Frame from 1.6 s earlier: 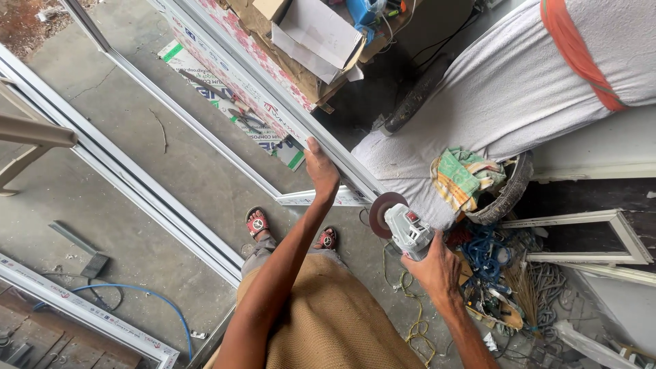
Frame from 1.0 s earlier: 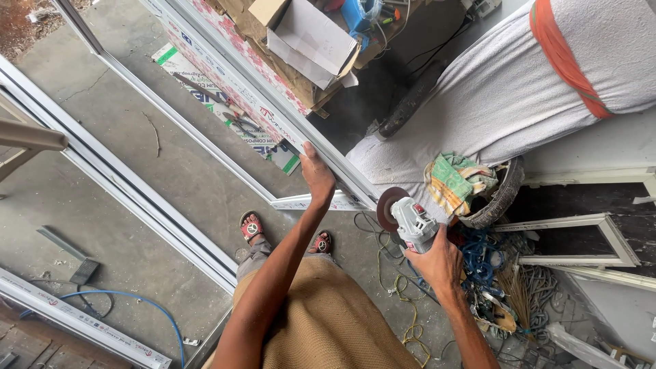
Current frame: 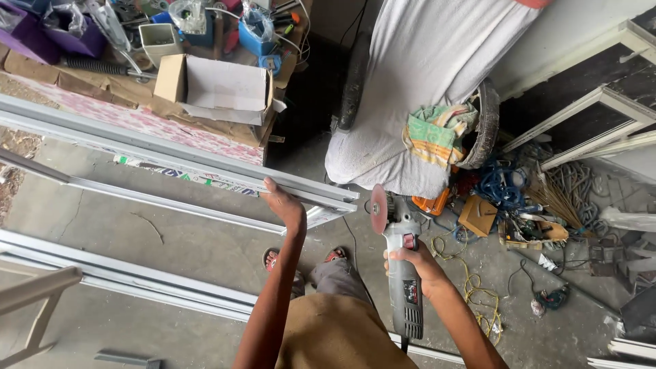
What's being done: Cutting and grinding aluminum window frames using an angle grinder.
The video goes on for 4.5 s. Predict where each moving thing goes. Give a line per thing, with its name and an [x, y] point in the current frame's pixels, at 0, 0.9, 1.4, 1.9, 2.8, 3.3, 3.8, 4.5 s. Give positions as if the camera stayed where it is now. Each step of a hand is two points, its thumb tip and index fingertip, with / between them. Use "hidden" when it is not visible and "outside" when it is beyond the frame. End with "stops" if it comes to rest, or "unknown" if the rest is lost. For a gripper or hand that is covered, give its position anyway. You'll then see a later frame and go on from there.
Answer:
grey angle grinder with red disc: [402, 258] [387, 261] [405, 281] [434, 212] [474, 196] [469, 204] [465, 200] [470, 211]
white aluminum window frame: [179, 156] [194, 154] [195, 162] [144, 224] [169, 258] [120, 244] [87, 207] [138, 167]
left hand: [267, 181]/[272, 180] [276, 174]/[279, 175] [281, 184]/[284, 186] [302, 240]/[301, 239] [277, 268]/[284, 249] [219, 269]/[205, 244] [216, 231]/[199, 237] [192, 163]/[188, 167]
right hand: [395, 256]/[389, 248] [379, 256]/[376, 250] [402, 277]/[395, 271] [431, 211]/[420, 214] [471, 187]/[453, 194] [466, 193]/[450, 200] [462, 197]/[449, 203] [468, 201]/[455, 203]

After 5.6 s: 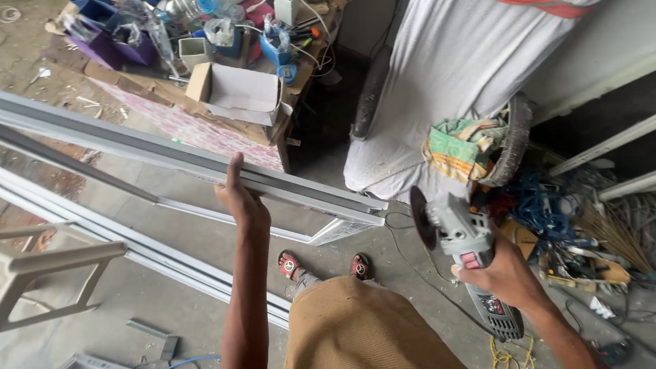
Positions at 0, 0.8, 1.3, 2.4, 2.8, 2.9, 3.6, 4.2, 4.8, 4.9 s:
grey angle grinder with red disc: [469, 251] [425, 227] [422, 191] [439, 222] [412, 265] [412, 261] [431, 237] [507, 249] [467, 251] [459, 247]
white aluminum window frame: [179, 159] [173, 153] [170, 154] [179, 161] [186, 161] [185, 162] [203, 177] [213, 204] [224, 216] [218, 215]
left hand: [238, 158]/[232, 162] [221, 150]/[215, 155] [221, 151]/[212, 154] [225, 154]/[217, 155] [228, 158]/[222, 161] [231, 160]/[226, 166] [250, 176]/[242, 176] [240, 211]/[246, 199] [216, 228]/[229, 204] [214, 226]/[230, 204]
right hand: [458, 269]/[463, 242] [433, 263]/[455, 219] [428, 227]/[448, 191] [432, 255]/[457, 221] [395, 278]/[411, 258] [392, 276]/[405, 259] [418, 251]/[432, 224] [512, 267]/[484, 257] [486, 270]/[450, 249] [479, 268]/[442, 242]

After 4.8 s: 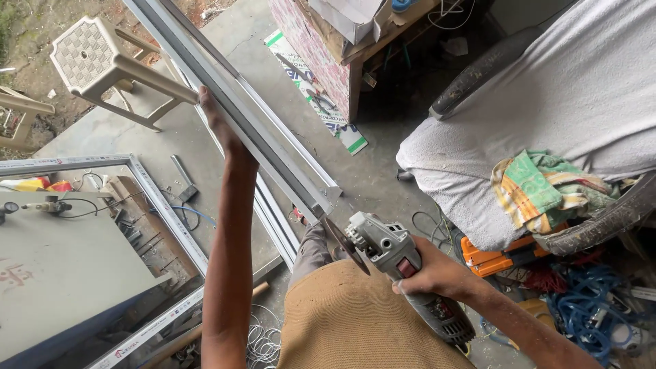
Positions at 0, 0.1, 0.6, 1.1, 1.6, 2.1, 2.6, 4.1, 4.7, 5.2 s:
grey angle grinder with red disc: [400, 264] [397, 257] [403, 247] [414, 245] [411, 246] [411, 245] [412, 244] [425, 252] [408, 252] [411, 246]
white aluminum window frame: [215, 87] [212, 84] [230, 83] [230, 87] [228, 86] [229, 84] [230, 84] [237, 86] [218, 93] [221, 89]
left hand: [199, 91]/[229, 83] [200, 89]/[231, 84] [212, 84]/[235, 77] [216, 92]/[242, 86] [216, 92]/[239, 86] [218, 94]/[238, 89] [219, 93]/[238, 89] [220, 90]/[248, 86] [209, 100]/[236, 85] [213, 98]/[234, 88]
right hand: [399, 289]/[390, 255] [395, 283]/[389, 245] [398, 271]/[390, 247] [409, 267]/[401, 246] [406, 268]/[399, 245] [407, 268]/[398, 249] [408, 268]/[398, 250] [415, 273]/[407, 246] [403, 274]/[396, 250] [408, 270]/[401, 235]

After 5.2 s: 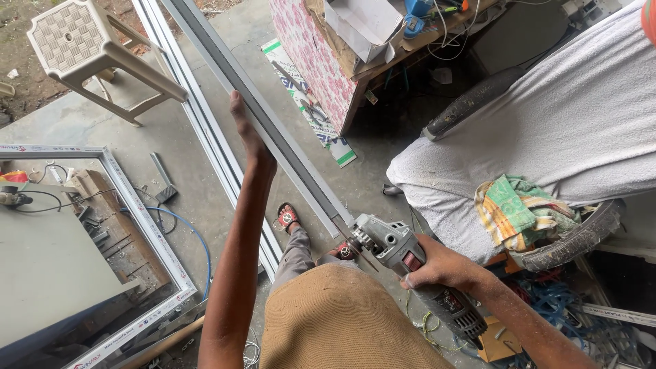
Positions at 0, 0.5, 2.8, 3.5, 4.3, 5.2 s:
grey angle grinder with red disc: [410, 262] [414, 280] hidden [413, 275] [400, 248] [394, 213]
white aluminum window frame: [241, 92] [248, 88] [181, 30] [170, 3] [186, 15] outside
left hand: [235, 100]/[251, 93] [239, 90]/[253, 81] [225, 66]/[211, 67] [203, 34]/[195, 38] [218, 50]/[217, 55] [201, 68]/[200, 70]
right hand: [408, 285]/[398, 252] [407, 294]/[397, 273] unknown

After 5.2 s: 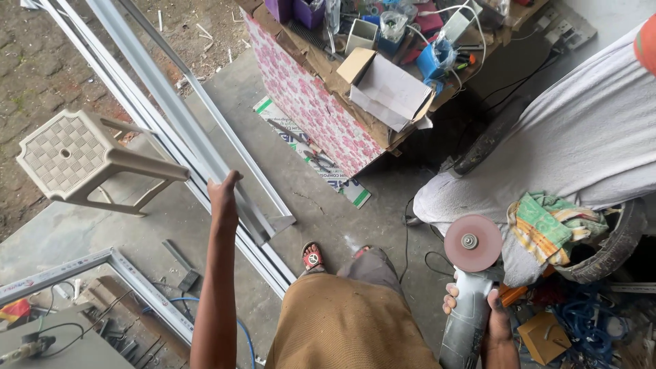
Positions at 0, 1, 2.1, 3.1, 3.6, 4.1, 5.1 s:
grey angle grinder with red disc: [469, 295] [397, 155] [399, 152] [392, 136] [330, 111] [330, 111] hidden
white aluminum window frame: [179, 118] [165, 145] [178, 146] [179, 153] [191, 177] [140, 170] [122, 183]
left hand: [237, 174]/[234, 174] [247, 235]/[235, 227] [251, 230]/[240, 221] [253, 220]/[241, 214] [244, 238]/[254, 232] [230, 262]/[244, 243] [271, 241]/[280, 242]
right hand: [501, 294]/[457, 276] [403, 143]/[384, 156] [422, 172]/[415, 182] [418, 175]/[433, 160] [324, 189]/[321, 176] [224, 194]/[228, 192] [96, 157]/[96, 158]

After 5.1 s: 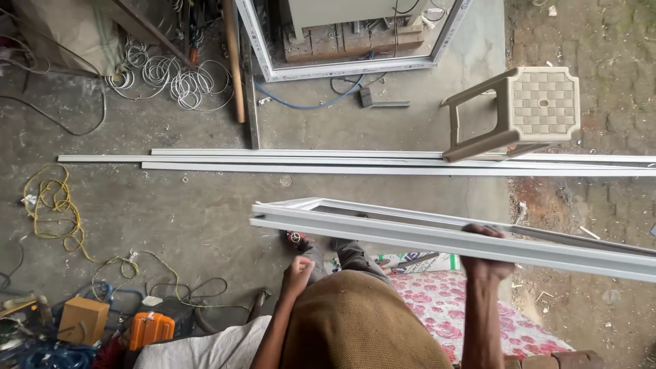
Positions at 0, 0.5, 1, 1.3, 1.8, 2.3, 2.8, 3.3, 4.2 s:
white aluminum window frame: [456, 242] [314, 195] [288, 28] outside outside outside outside outside outside
left hand: [312, 260]/[307, 260] [302, 229]/[303, 230] [251, 257]/[251, 263] [271, 264]/[274, 270] [313, 228]/[315, 232] [314, 233]/[316, 236] [304, 229]/[307, 231] [303, 234]/[305, 237] outside
right hand: [513, 227]/[508, 235] [393, 190]/[375, 180] [377, 38]/[346, 5] outside outside outside outside [339, 91]/[338, 102] [41, 214]/[21, 210]

